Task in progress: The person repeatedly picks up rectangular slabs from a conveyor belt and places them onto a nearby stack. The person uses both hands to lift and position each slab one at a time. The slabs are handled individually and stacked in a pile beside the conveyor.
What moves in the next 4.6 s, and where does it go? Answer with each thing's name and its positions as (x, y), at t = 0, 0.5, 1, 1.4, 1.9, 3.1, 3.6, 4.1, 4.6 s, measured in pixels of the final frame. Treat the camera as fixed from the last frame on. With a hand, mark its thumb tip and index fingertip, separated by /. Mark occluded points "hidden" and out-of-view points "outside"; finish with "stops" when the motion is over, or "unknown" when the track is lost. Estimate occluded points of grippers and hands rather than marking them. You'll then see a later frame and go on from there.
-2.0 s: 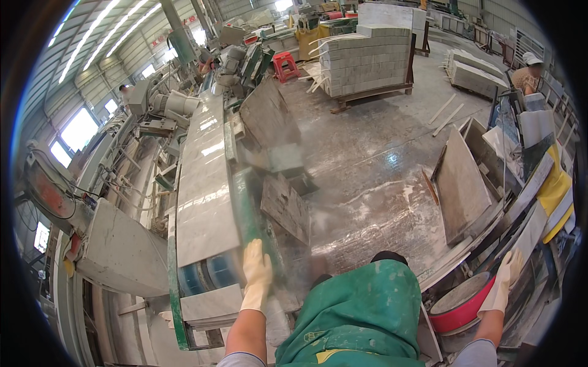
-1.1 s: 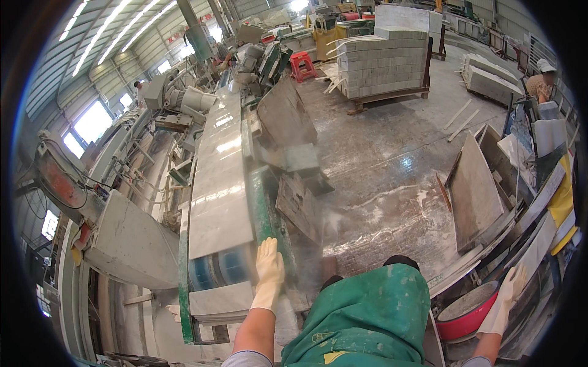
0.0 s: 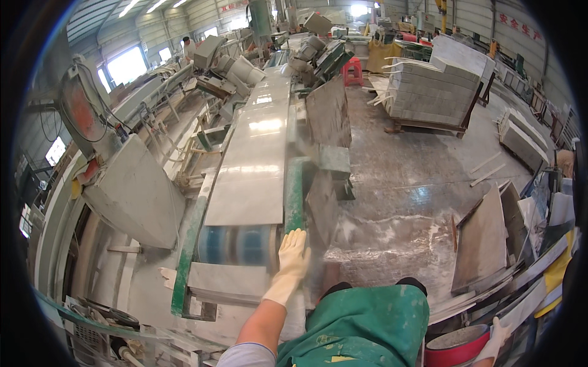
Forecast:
rectangular pale marble slab: (521, 310) (532, 304) (393, 194) (240, 242) (243, 236) (242, 229) (242, 229) (242, 228) (247, 218)
left hand: (308, 250)/(303, 232) (314, 250)/(308, 233) (319, 227)/(325, 221) (246, 240)/(246, 237) (240, 236)/(240, 236) (240, 232)/(246, 233) (244, 234)/(248, 241) (237, 240)/(246, 243) (241, 230)/(251, 235)
right hand: (494, 322)/(512, 324) (523, 305)/(520, 310) (411, 237)/(411, 206) (293, 257)/(275, 231) (442, 225)/(447, 212) (482, 266)/(488, 258) (476, 265)/(482, 257) (508, 282)/(514, 274) (507, 312)/(513, 311)

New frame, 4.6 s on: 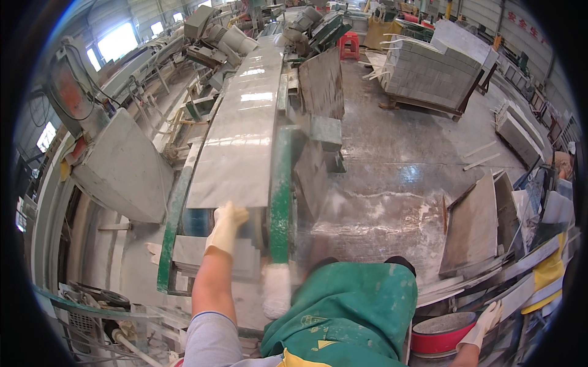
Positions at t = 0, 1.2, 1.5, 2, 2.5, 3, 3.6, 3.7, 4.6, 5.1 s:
rectangular pale marble slab: (514, 299) (514, 299) (514, 299) (514, 299) (514, 299) (514, 299) (514, 299) (514, 299) (510, 285) (296, 200)
left hand: (227, 200)/(237, 205) (294, 214)/(294, 197) (294, 218)/(293, 201) (294, 219)/(293, 204) unknown
right hand: (494, 303)/(500, 302) (500, 302)/(506, 305) (495, 305)/(503, 308) (493, 305)/(502, 304) (491, 306)/(500, 306) (488, 307)/(498, 308) (483, 311)/(494, 308) (481, 314)/(491, 312) (516, 267)/(515, 266) (350, 237)/(334, 193)

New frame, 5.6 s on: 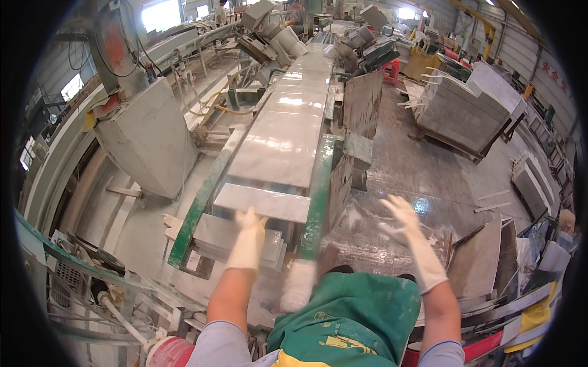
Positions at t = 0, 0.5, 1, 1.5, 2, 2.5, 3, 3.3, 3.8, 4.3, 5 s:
rectangular pale marble slab: (263, 202) (262, 194) (259, 191) (259, 190) (268, 189) (270, 178) stops
left hand: (254, 207)/(245, 202) (252, 198)/(245, 194) (249, 195)/(246, 199) (240, 195)/(248, 198) (305, 213)/(303, 196) (323, 228)/(328, 210) (323, 228)/(328, 211) (324, 227)/(329, 211) stops
right hand: (382, 225)/(384, 201) (473, 275)/(480, 265) (466, 291)/(473, 284) (474, 300)/(481, 292) (491, 333)/(496, 336) (492, 335)/(497, 339) (488, 338)/(495, 341) (481, 338)/(490, 339) (486, 338)/(492, 339) (484, 338)/(492, 339) (480, 339)/(487, 340)

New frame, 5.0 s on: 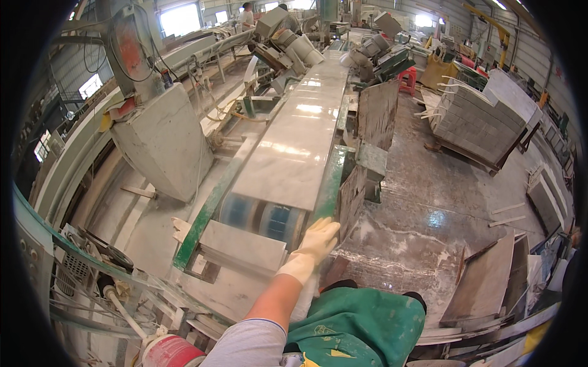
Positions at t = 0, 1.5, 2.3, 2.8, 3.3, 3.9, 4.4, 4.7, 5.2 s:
rectangular pale marble slab: (505, 353) (505, 353) (505, 353) (503, 351) (461, 239) (266, 211) (270, 203) stops
left hand: (334, 237)/(337, 224) (335, 237)/(338, 226) (337, 240)/(339, 227) (339, 240)/(342, 229) (361, 229)/(359, 219) (259, 214)/(259, 211) (265, 204)/(263, 202) stops
right hand: (481, 360)/(489, 361) (483, 356)/(484, 363) (478, 360)/(484, 366) (487, 358)/(495, 358) (459, 280)/(470, 254) (343, 236)/(343, 207) (446, 265)/(453, 251) (448, 271)/(455, 259) (451, 283)/(456, 273)

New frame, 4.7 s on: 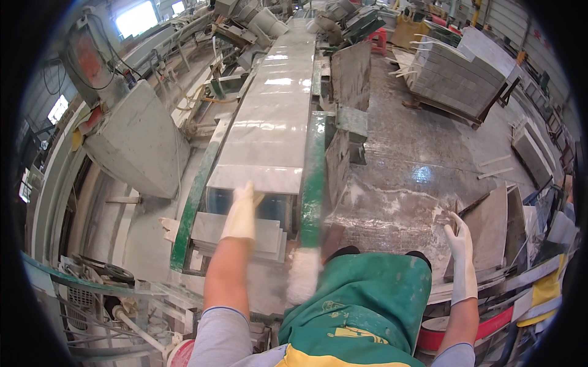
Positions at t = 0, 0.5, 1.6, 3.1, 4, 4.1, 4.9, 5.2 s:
rectangular pale marble slab: (254, 179) (255, 179) (266, 163) stops
left hand: (250, 181)/(253, 185) (247, 182)/(251, 186) (318, 212)/(320, 194) stops
right hand: (448, 227)/(452, 214) (452, 238)/(456, 228) (506, 313)/(503, 318) (501, 309)/(506, 311) (498, 310)/(503, 312) stops

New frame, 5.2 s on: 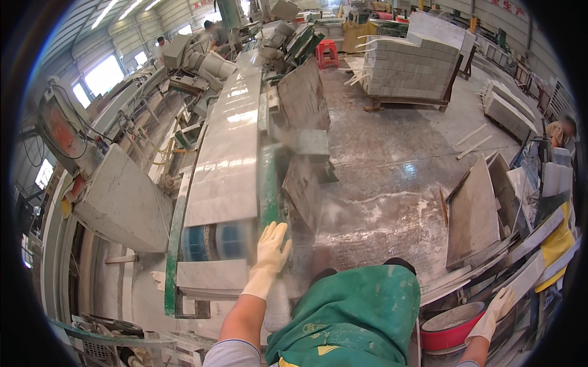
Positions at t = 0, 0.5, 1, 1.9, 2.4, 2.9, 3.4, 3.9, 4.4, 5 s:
rectangular pale marble slab: (524, 280) (524, 280) (524, 280) (524, 280) (522, 283) (528, 282) (389, 183) (222, 230) (222, 222) (224, 219)
left hand: (288, 242)/(284, 226) (288, 242)/(285, 226) (289, 242)/(285, 226) (290, 242)/(287, 226) (292, 241)/(289, 227) (293, 241)/(290, 227) (315, 217)/(316, 209) (223, 235)/(220, 234) (225, 226)/(221, 224) (222, 224)/(228, 230)

